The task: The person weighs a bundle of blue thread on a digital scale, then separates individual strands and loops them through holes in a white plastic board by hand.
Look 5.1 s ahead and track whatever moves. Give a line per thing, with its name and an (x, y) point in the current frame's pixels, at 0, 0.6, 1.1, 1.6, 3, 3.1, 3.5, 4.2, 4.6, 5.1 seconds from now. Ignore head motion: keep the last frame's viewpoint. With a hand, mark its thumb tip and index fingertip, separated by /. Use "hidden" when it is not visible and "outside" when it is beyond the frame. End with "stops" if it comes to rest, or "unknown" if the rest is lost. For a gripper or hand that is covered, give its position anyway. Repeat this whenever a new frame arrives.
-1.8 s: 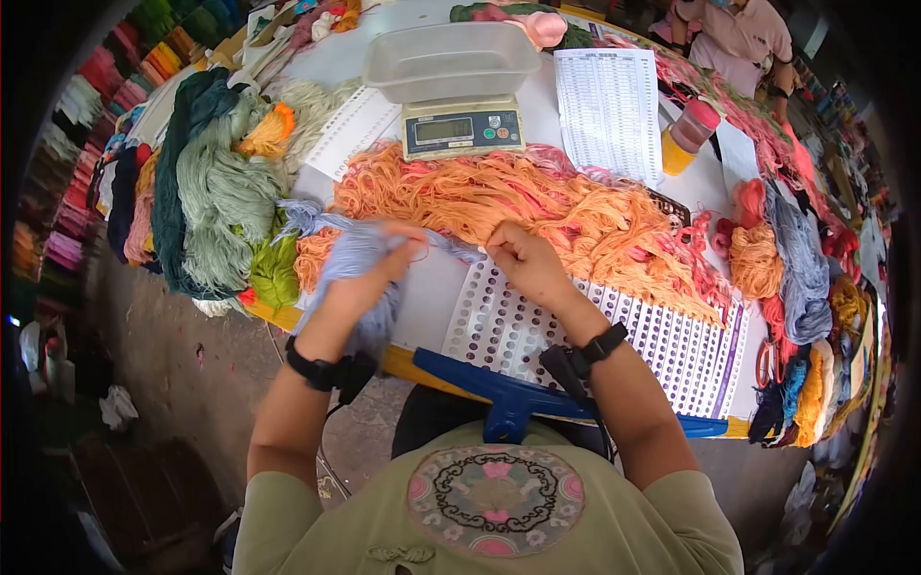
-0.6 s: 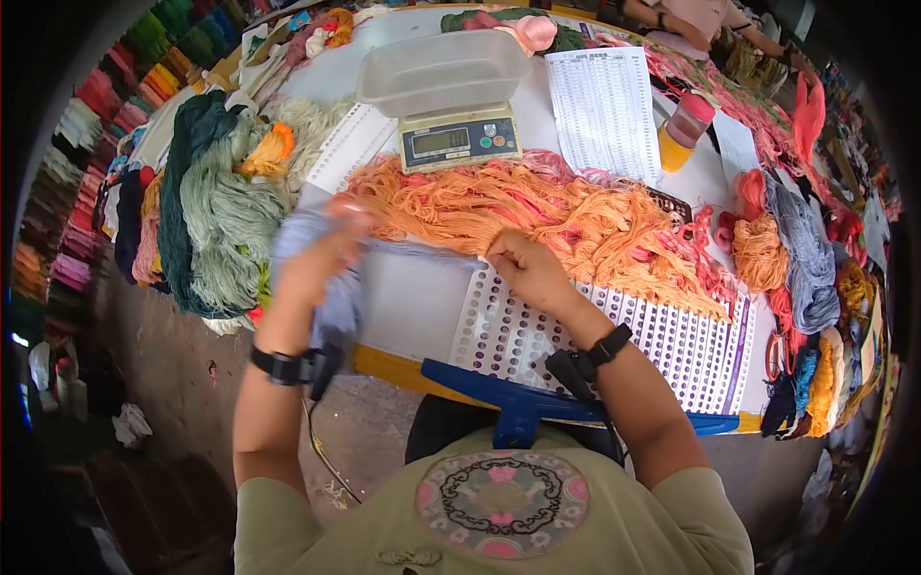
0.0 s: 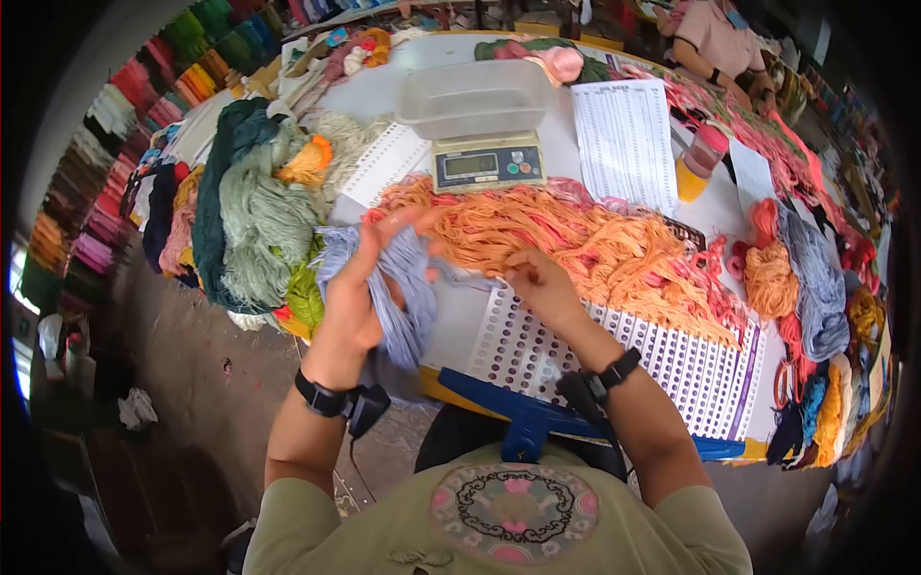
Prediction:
light blue thread bundle: (403, 285) (444, 358) (277, 348) (405, 305) (417, 298) (433, 311) (476, 289) (432, 286) (407, 286) (412, 304)
light blue thread strand: hidden (501, 307) (712, 364) (676, 334) (655, 338) (656, 339) (668, 340) (389, 250) (475, 279) (462, 275)
left hand: (369, 222)/(420, 213) (403, 278)/(472, 283) (173, 274)/(185, 256) (511, 302)/(501, 299) (472, 263)/(473, 271) (476, 260)/(486, 267) (525, 308)/(530, 307) (496, 268)/(498, 265) (459, 279)/(446, 277) (370, 242)/(441, 209)
right hand: (509, 275)/(508, 269) (519, 298)/(513, 296) (862, 288)/(854, 285) (533, 286)/(533, 287) (525, 298)/(533, 283) (524, 297)/(533, 282) (518, 300)/(519, 292) (520, 290)/(533, 280) (529, 279)/(534, 277) (491, 282)/(496, 262)

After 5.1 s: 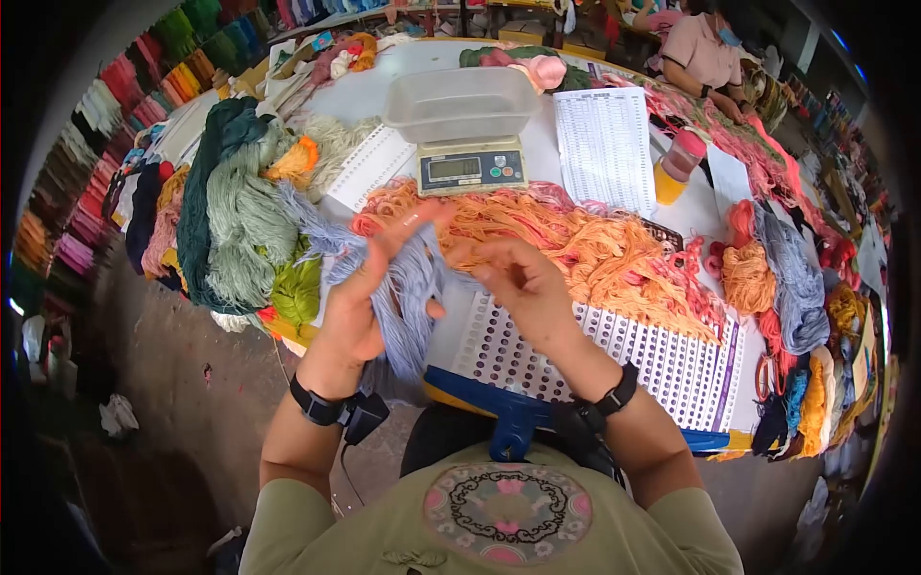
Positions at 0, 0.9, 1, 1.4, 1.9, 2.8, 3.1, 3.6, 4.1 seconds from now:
light blue thread bundle: (406, 295) (271, 326) (327, 301) (419, 298) (449, 282) (433, 300) (471, 289) (383, 288) (447, 278)
light blue thread strand: (447, 274) (421, 266) (421, 266) (421, 266) hidden hidden hidden hidden hidden
light blue thread strand: hidden (691, 370) (690, 378) (659, 349) (660, 345) (646, 346) (644, 343) (462, 241) (407, 227)
left hand: (368, 233)/(434, 205) (193, 256)/(213, 229) (299, 236)/(330, 218) (514, 300)/(491, 292) (518, 288)/(515, 296) (485, 277)/(483, 280) (526, 307)/(535, 301) (365, 203)/(379, 199) (513, 289)/(501, 288)
right hand: (479, 278)/(483, 258) (836, 305)/(833, 307) (758, 280)/(757, 277) (530, 291)/(531, 290) (530, 285)/(535, 282) (529, 292)/(533, 286) (525, 298)/(528, 284) (531, 279)/(537, 288) (532, 289)/(536, 279)

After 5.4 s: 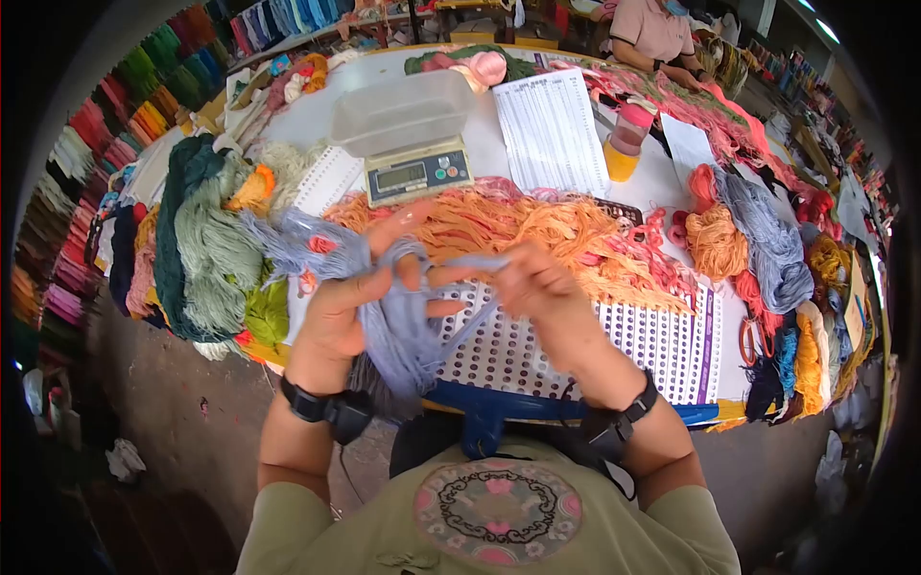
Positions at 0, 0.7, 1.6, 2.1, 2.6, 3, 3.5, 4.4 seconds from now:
light blue thread bundle: (399, 323) (346, 274) (406, 293) (395, 289) (392, 296) (441, 291) (317, 312) (347, 306)
light blue thread strand: (475, 287) (650, 305) (632, 318) (624, 316) (622, 317) (628, 315) (387, 255) (423, 280)
left hand: (365, 257)/(414, 205) (342, 211)/(357, 202) (483, 283)/(483, 290) (473, 282)/(474, 281) (458, 281)/(459, 283) (491, 309)/(498, 304) (261, 206)/(269, 204) (347, 233)/(362, 232)
right hand: (519, 269)/(511, 276) (586, 271)/(579, 272) (499, 283)/(500, 275) (496, 296)/(503, 275) (491, 295)/(499, 280) (491, 296)/(492, 284) (488, 284)/(497, 282) (496, 280)/(502, 276)

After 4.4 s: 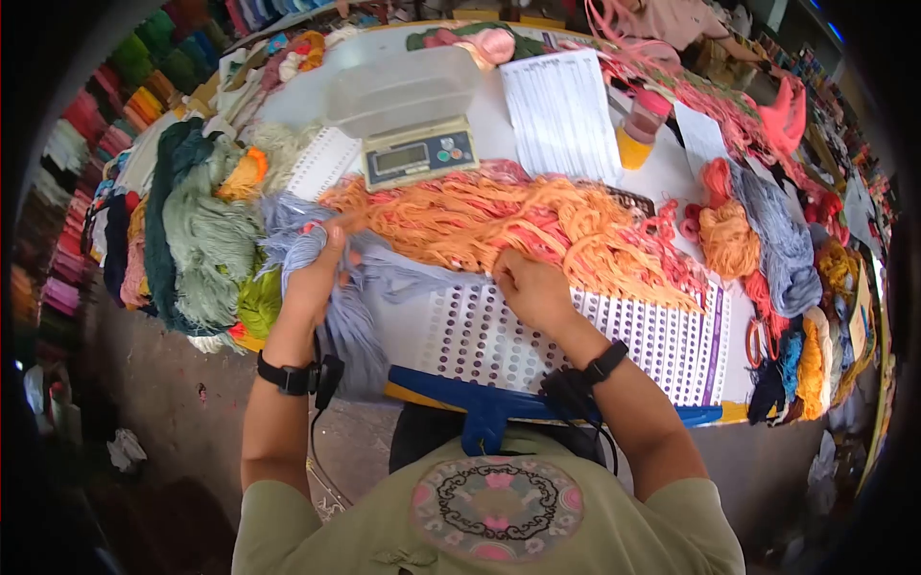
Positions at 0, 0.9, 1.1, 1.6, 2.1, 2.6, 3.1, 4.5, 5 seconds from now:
light blue thread bundle: (343, 302) (297, 335) (238, 334) (389, 298) (437, 284) (429, 284) (422, 277) (404, 308) (438, 278)
light blue thread strand: (424, 270) (392, 266) (392, 266) hidden hidden hidden hidden hidden hidden
light blue thread strand: hidden (660, 369) (730, 353) (653, 342) (667, 337) (656, 338) (643, 337) (487, 270) (515, 283)
left hand: (342, 224)/(358, 221) (223, 256)/(231, 226) (158, 267)/(166, 234) (503, 289)/(490, 295) (505, 275)/(502, 285) (504, 281)/(501, 290) (486, 276)/(486, 281) (406, 233)/(423, 238) (499, 265)/(496, 262)
right hand: (502, 273)/(508, 268) (775, 258)/(767, 258) (860, 291)/(856, 290) (528, 278)/(526, 278) (522, 283)/(527, 271) (520, 279)/(525, 274) (520, 280)/(527, 275) (515, 280)/(525, 274) (507, 282)/(524, 276)

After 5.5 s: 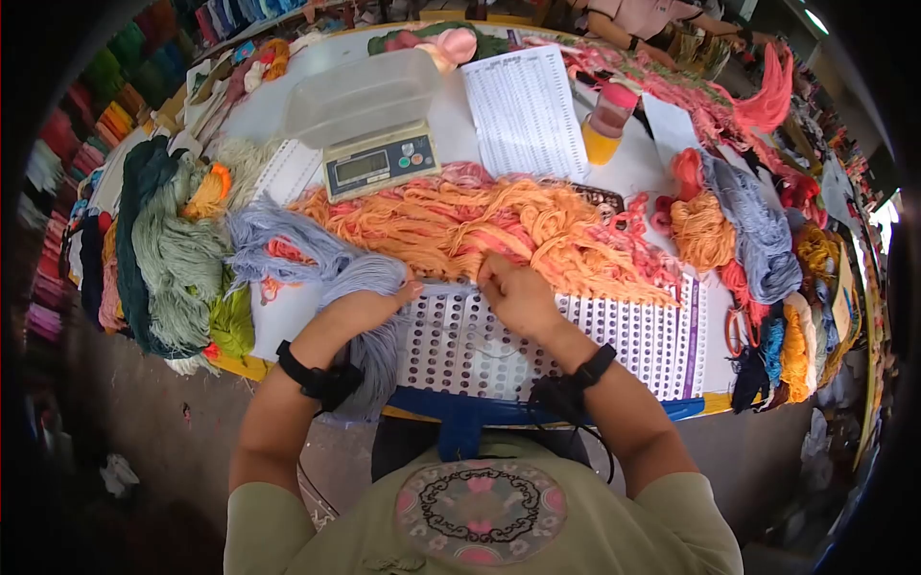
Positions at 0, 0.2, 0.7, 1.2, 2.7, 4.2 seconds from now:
light blue thread bundle: (368, 295) (359, 298) (397, 312) (359, 280) (491, 411) (383, 317)
light blue thread strand: (439, 289) (430, 284) (330, 262) (330, 262) hidden hidden
light blue thread strand: hidden hidden hidden hidden (535, 278) (657, 328)
left hand: (419, 289)/(403, 289) (403, 269)/(396, 275) (462, 299)/(458, 287) (398, 256)/(398, 246) (360, 239)/(522, 221) (492, 297)/(483, 301)
right hand: (487, 280)/(489, 278) (487, 282)/(490, 278) (487, 285)/(488, 282) (488, 284)/(490, 283) (552, 308)/(532, 322) (508, 291)/(508, 288)

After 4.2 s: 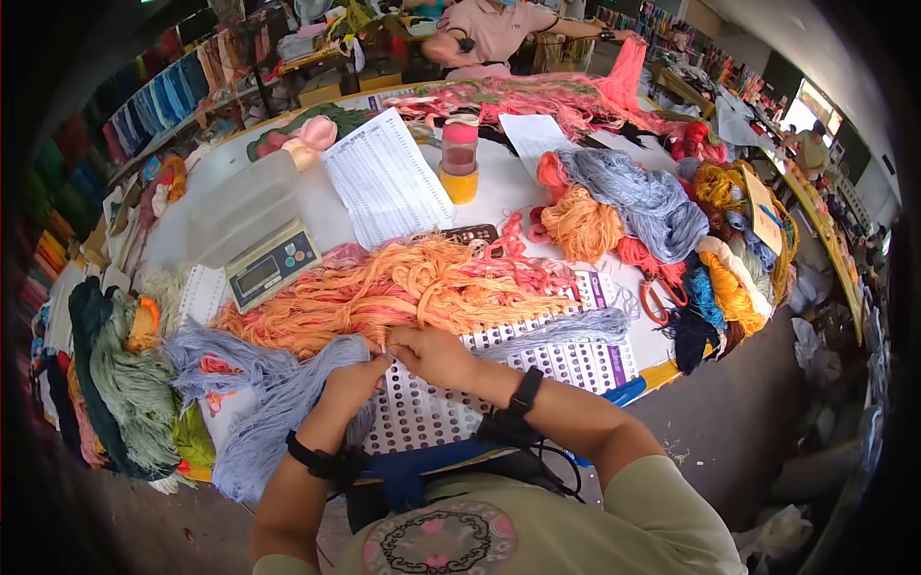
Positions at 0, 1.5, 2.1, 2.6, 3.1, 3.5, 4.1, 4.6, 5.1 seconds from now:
light blue thread bundle: (302, 402) (292, 396) (281, 393) (329, 377) (217, 370) (326, 365) (272, 390) (287, 433) (155, 425)
light blue thread strand: (554, 335) (518, 348) (498, 354) (496, 351) (307, 356) (375, 354) (302, 377) stops
light blue thread strand: hidden hidden hidden hidden hidden hidden hidden (338, 368) (496, 361)
left hand: (388, 360)/(385, 365) (349, 351)/(351, 360) (342, 341)/(349, 348) (393, 371)/(398, 371) (212, 324)/(228, 330) (377, 358)/(367, 363) (246, 340)/(273, 320) (272, 388)/(296, 354) unknown
right hand: (396, 351)/(397, 348) (396, 350)/(400, 342) (394, 356)/(398, 347) (387, 361)/(388, 347) (383, 348)/(399, 346) (399, 346)/(398, 337) (389, 348)/(390, 341) (350, 348)/(344, 340) (642, 207)/(638, 218)

